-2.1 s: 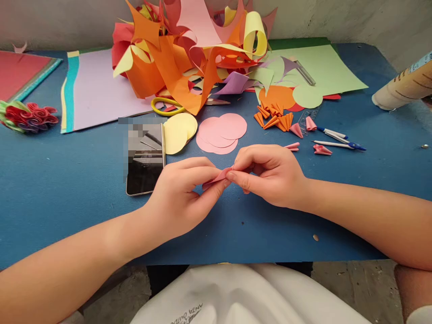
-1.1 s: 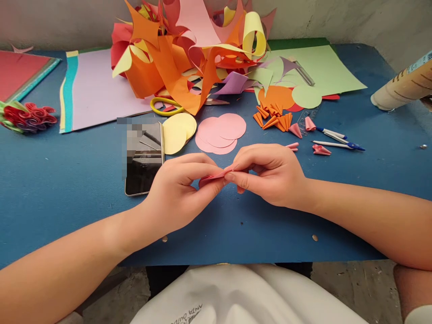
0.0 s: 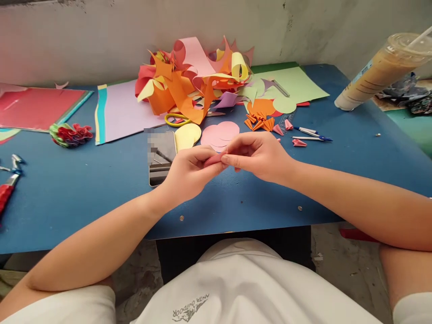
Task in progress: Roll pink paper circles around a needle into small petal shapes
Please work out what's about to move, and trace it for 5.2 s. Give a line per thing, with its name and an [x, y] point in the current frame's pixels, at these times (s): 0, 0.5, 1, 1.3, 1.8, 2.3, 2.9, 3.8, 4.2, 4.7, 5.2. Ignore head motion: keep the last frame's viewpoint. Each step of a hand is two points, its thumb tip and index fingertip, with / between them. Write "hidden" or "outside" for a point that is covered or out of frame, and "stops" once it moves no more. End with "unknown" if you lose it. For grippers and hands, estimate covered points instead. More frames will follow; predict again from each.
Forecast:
folded pink paper circle: [216, 159] [215, 160] [216, 163] [217, 166] [217, 165] [219, 162] [220, 166] [221, 164] [221, 165] [219, 163] [220, 167]
left hand: [228, 165]/[218, 175] [231, 167]/[225, 173] [225, 166]/[223, 177] [226, 168]/[213, 182] [232, 170]/[220, 179] [232, 168]/[227, 176] [230, 171]/[221, 182] [232, 169]/[223, 178] [231, 170]/[219, 179] [235, 171]/[234, 175] [228, 171]/[224, 182]
right hand: [218, 162]/[224, 160] [219, 160]/[224, 161] [221, 163]/[223, 165] [222, 164]/[229, 169] [228, 163]/[225, 167] [228, 162]/[228, 166] [224, 170]/[236, 170] [228, 163]/[229, 169] [225, 165]/[230, 170] [227, 166]/[225, 168] [222, 174]/[231, 171]

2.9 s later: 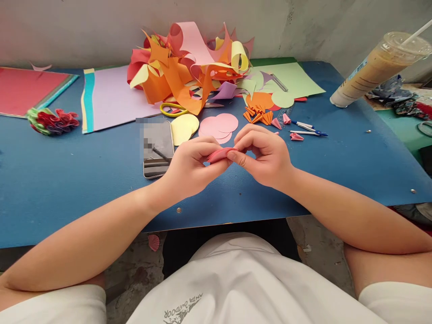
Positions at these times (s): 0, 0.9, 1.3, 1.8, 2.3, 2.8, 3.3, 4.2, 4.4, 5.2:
left hand: [231, 160]/[221, 171] [232, 159]/[224, 168] [231, 160]/[219, 169] [236, 160]/[235, 165] [229, 160]/[224, 172] [230, 162]/[223, 173] [233, 161]/[223, 170] [235, 165]/[221, 174] [232, 166]/[215, 172] [243, 163]/[227, 166]
right hand: [226, 158]/[237, 159] [229, 152]/[230, 158] [226, 154]/[231, 159] [228, 154]/[226, 156] [224, 162]/[232, 160] [227, 162]/[230, 160] [228, 156]/[234, 158] [228, 156]/[232, 159] [230, 153]/[231, 158] [235, 157]/[235, 160]

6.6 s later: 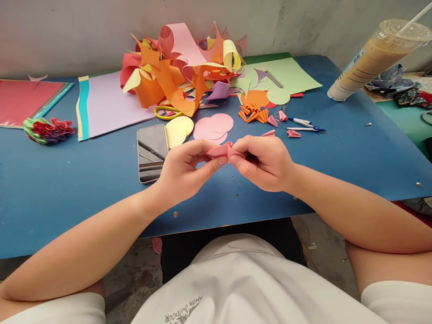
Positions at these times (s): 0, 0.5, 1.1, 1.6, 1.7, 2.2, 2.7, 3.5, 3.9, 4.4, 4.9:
folded pink paper circle: [222, 150] [221, 149] [222, 151] [223, 154] [222, 153] [223, 154] [226, 154] [219, 154] [217, 157] [216, 158] [219, 161]
long thin metal needle: hidden hidden hidden hidden hidden [232, 163] [239, 151] [240, 141] [239, 139] [238, 140] [242, 144]
left hand: [230, 162]/[228, 158] [227, 157]/[217, 166] [228, 160]/[214, 163] [231, 161]/[215, 164] [230, 159]/[214, 163] [231, 162]/[215, 163] [234, 167]/[218, 163] [231, 164]/[223, 144] [230, 166]/[219, 150] [230, 164]/[223, 153] [233, 165]/[226, 157]
right hand: [233, 160]/[237, 166] [231, 152]/[235, 161] [257, 133]/[249, 163] [238, 139]/[238, 158] [240, 137]/[239, 158] [243, 135]/[243, 159] [241, 130]/[241, 151] [221, 157]/[228, 160] [219, 159]/[229, 164] [218, 163]/[229, 165] [232, 164]/[231, 166]

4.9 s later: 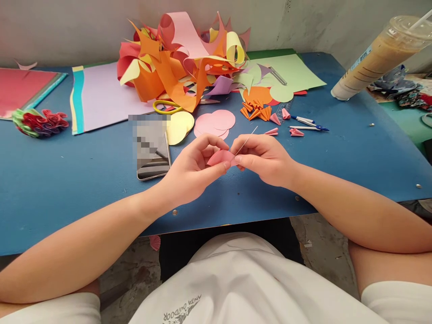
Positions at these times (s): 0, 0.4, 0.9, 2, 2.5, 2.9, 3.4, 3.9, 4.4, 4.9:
long thin metal needle: [246, 141] [245, 142] [245, 143] [238, 146] [235, 140] [235, 140] [234, 140] [237, 140] [234, 144] [234, 148]
right hand: [235, 162]/[234, 164] [235, 161]/[235, 165] [236, 163]/[234, 167] [231, 164]/[232, 167] [227, 156]/[229, 160] [225, 155]/[228, 157] [228, 162]/[227, 157] [226, 150]/[235, 159] [228, 147]/[234, 156] [226, 154]/[226, 137]

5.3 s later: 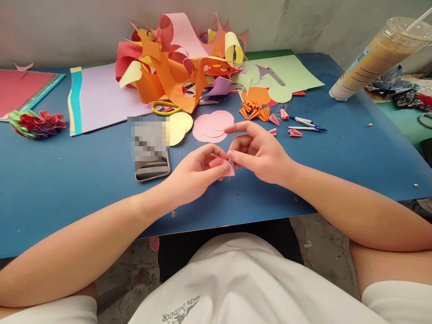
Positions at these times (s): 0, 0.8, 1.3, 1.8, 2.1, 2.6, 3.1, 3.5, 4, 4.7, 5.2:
folded pink paper circle: [223, 167] [223, 168] [224, 168] [223, 168] [224, 167] [221, 161] [214, 155] [214, 152] [215, 154] [217, 158] [215, 162]
long thin metal needle: [232, 150] [233, 153] [233, 152] [233, 151] [233, 150] [234, 144] [234, 138] [236, 148] [239, 137] [237, 152] [235, 164]
left hand: [237, 164]/[228, 165] [237, 166]/[229, 167] [237, 167]/[228, 167] [235, 167]/[227, 167] [236, 166]/[225, 159] [234, 164]/[225, 158] [232, 158]/[216, 149] [230, 156]/[213, 144] [234, 161]/[218, 147] [236, 168]/[223, 155] [229, 168]/[219, 158]
right hand: [226, 157]/[224, 135] [226, 158]/[224, 139] [226, 157]/[223, 140] [227, 157]/[224, 140] [226, 155]/[226, 140] [224, 152]/[234, 146] [225, 150]/[231, 149] [224, 159]/[225, 157] [226, 158]/[225, 160] [225, 166]/[233, 166] [229, 167]/[224, 174]

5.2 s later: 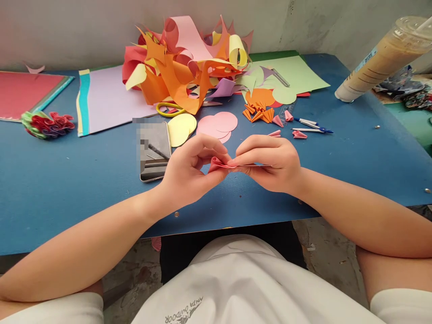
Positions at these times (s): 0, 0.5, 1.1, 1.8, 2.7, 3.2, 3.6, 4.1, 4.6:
folded pink paper circle: [219, 164] [224, 162] [221, 160] [221, 160] [223, 164] [223, 165] [224, 168] stops
long thin metal needle: [240, 167] [238, 153] [236, 138] [236, 140] [237, 146] stops
left hand: [233, 170]/[224, 160] [232, 167]/[232, 172] [236, 170]/[226, 169] [238, 165]/[224, 163] [242, 171]/[230, 175] [238, 173]/[236, 179] [240, 175]/[236, 182] [243, 174]/[238, 180] [242, 180]/[236, 187]
right hand: [233, 169]/[228, 176] [229, 164]/[233, 169] [228, 163]/[231, 165] [227, 165]/[232, 167] [229, 168]/[235, 167] [230, 170]/[234, 170] [234, 181]/[240, 173] [233, 168]/[232, 166] [234, 179]/[237, 174]

